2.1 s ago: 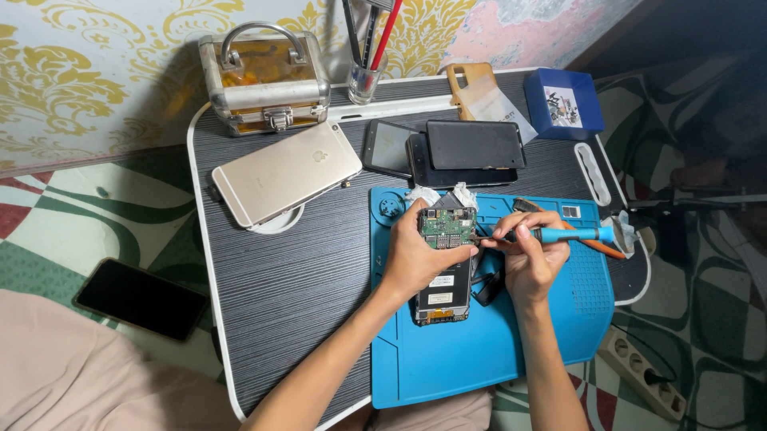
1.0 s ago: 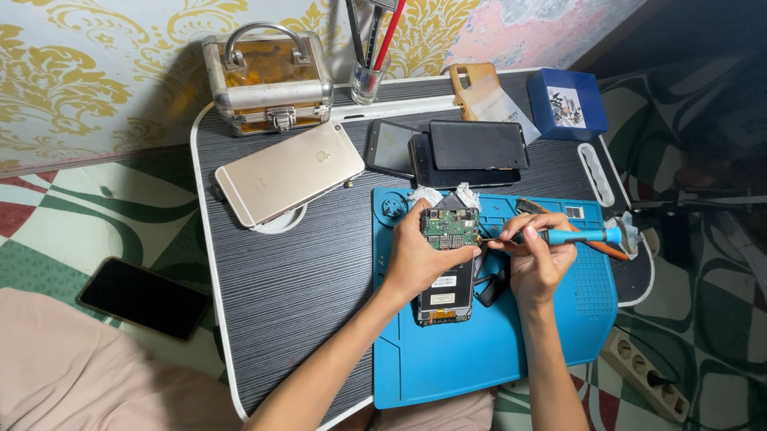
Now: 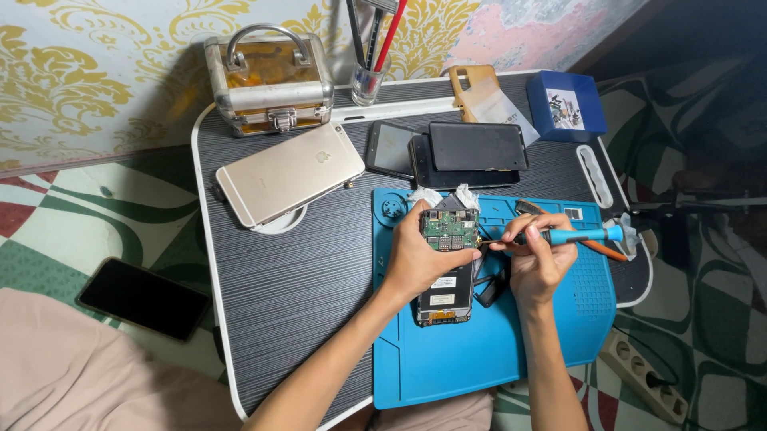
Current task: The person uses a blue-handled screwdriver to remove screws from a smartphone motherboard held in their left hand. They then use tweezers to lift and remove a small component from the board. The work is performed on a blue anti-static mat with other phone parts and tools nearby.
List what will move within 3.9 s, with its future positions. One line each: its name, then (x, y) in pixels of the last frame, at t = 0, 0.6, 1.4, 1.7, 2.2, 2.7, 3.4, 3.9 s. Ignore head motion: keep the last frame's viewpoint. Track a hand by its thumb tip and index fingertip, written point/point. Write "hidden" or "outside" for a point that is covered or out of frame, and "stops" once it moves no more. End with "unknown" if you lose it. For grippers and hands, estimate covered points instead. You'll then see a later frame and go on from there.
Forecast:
right hand: (534, 225)/(535, 226) (534, 226)/(535, 228) (525, 225)/(527, 225) stops

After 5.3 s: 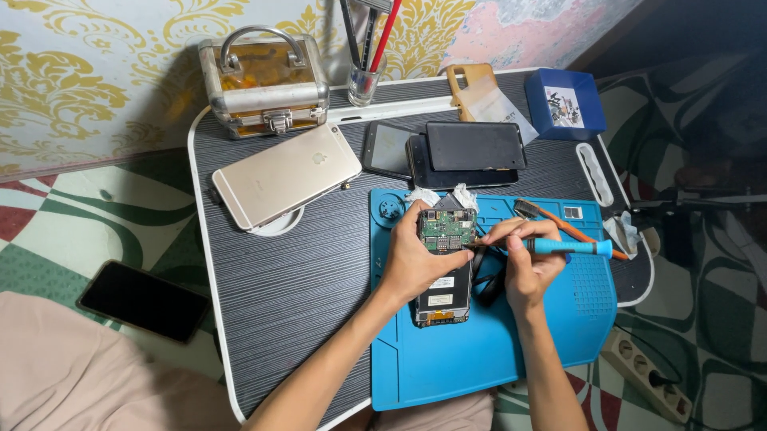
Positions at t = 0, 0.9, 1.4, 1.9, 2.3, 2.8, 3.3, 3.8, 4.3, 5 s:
light blue-handled screwdriver: (544, 245) (539, 265) (541, 257) (544, 257) (541, 253) (522, 244) (522, 245) (517, 257) (513, 262) (511, 263)
left hand: (465, 250)/(436, 222) (470, 250)/(443, 205) (474, 249)/(434, 199) (471, 250)/(443, 205) (472, 250)/(446, 211) stops
right hand: (512, 234)/(516, 237) (508, 245)/(505, 257) (513, 236)/(509, 247) (515, 236)/(511, 248) (508, 235)/(510, 243) (479, 231)/(489, 238) (483, 231)/(491, 240) (475, 236)/(482, 244) (472, 241)/(479, 248) (471, 241)/(478, 249)

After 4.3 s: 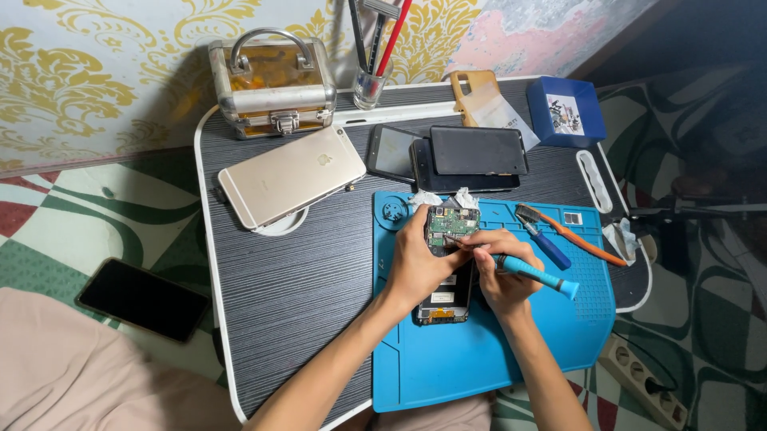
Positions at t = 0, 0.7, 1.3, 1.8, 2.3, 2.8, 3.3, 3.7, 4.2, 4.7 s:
right hand: (474, 244)/(481, 251) (473, 244)/(479, 252) (477, 245)/(482, 254) (474, 247)/(480, 255) (475, 246)/(481, 254) (469, 248)/(478, 256) (467, 247)/(476, 254) (464, 250)/(474, 257) stops

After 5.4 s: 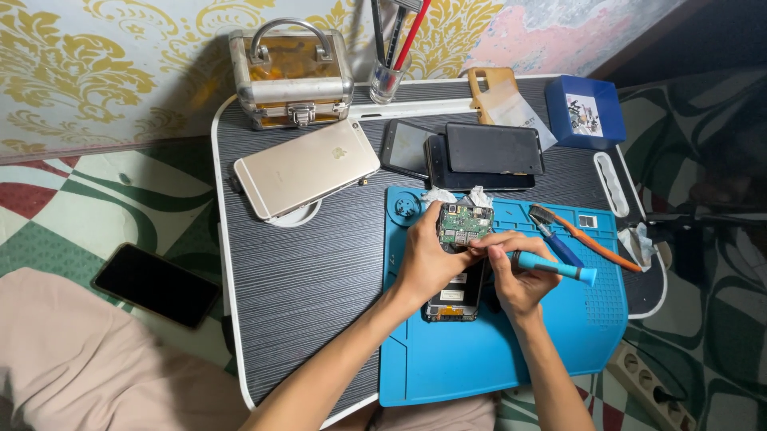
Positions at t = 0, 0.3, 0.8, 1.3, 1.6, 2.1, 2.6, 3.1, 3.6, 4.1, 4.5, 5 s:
light blue-handled screwdriver: (529, 260) (530, 258) (521, 248) (525, 253) (530, 246) (524, 244) (527, 245) stops
left hand: (474, 247)/(454, 217) (474, 247)/(455, 218) (476, 251)/(456, 220) (475, 249)/(457, 219) (477, 249)/(459, 222) (476, 248)/(459, 223) (480, 250)/(457, 226) (481, 251)/(458, 228) (487, 253)/(462, 229) stops

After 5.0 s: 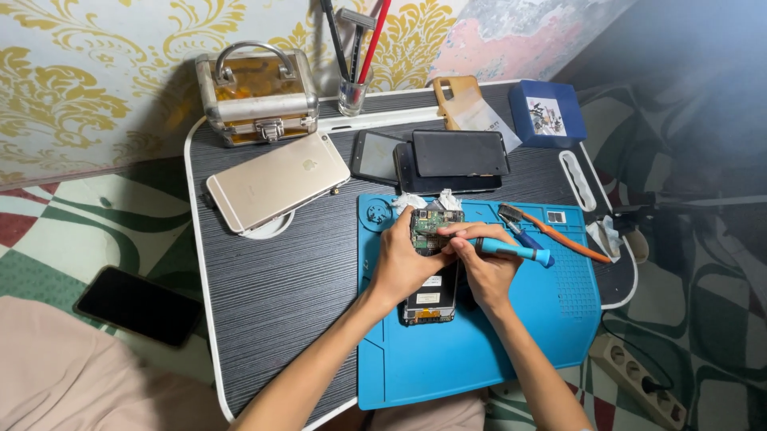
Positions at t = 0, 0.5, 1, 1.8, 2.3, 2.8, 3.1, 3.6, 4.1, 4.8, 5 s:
light blue-handled screwdriver: (491, 245) (493, 246) (494, 243) (546, 228) (604, 256) (554, 244) (513, 242) (506, 235) (478, 216) stops
left hand: (457, 252)/(430, 228) (459, 251)/(431, 227) (459, 250)/(432, 227) (462, 253)/(415, 205) (460, 249)/(433, 216) (464, 250)/(441, 223) (462, 248)/(438, 218) (460, 243)/(439, 215) (449, 241)/(420, 208) (460, 241)/(439, 212) (461, 244)/(438, 218)
right hand: (451, 235)/(458, 238) (454, 233)/(460, 237) (457, 230)/(462, 236) (554, 214)/(536, 221) (586, 245)/(583, 265) (519, 242)/(525, 248) (507, 252)/(517, 246) (502, 244)/(515, 224) (485, 228)/(483, 232) (459, 239)/(462, 224) (459, 240)/(463, 225)

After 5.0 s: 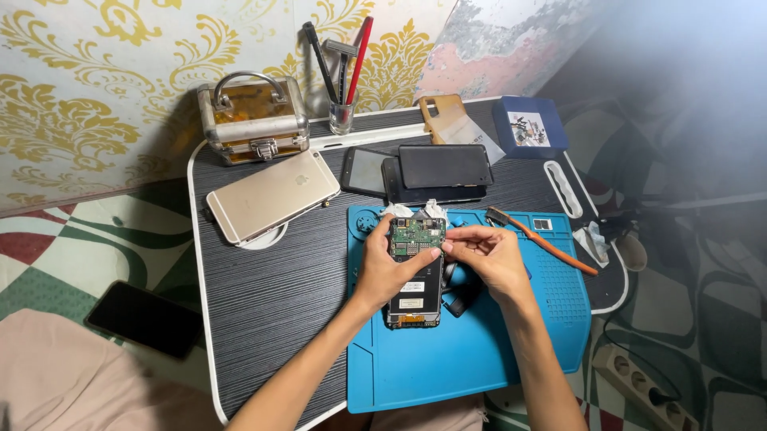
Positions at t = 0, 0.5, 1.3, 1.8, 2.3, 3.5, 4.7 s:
left hand: (441, 250)/(419, 227) (441, 249)/(416, 230) (441, 249)/(419, 232) (428, 250)/(406, 228) (440, 249)/(398, 215) (432, 248)/(389, 217) (431, 242)/(389, 212)

